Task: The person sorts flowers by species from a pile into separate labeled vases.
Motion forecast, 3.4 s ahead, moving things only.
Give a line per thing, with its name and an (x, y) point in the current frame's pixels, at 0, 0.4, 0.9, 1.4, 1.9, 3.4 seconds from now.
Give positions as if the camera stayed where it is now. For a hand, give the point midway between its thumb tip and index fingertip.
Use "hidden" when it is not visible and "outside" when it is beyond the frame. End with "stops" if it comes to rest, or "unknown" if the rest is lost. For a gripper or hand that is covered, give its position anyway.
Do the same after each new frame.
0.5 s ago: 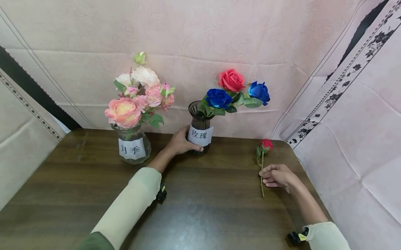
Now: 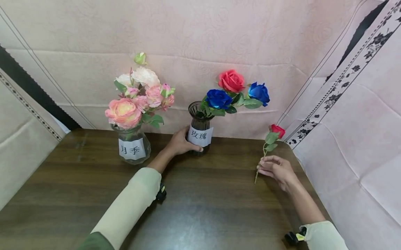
small red rose with stem: (269, 144) (277, 130) (279, 118) (280, 113) (278, 111) (242, 115)
right hand: (259, 162) (259, 145) (255, 129) (250, 120) (246, 112) (211, 116)

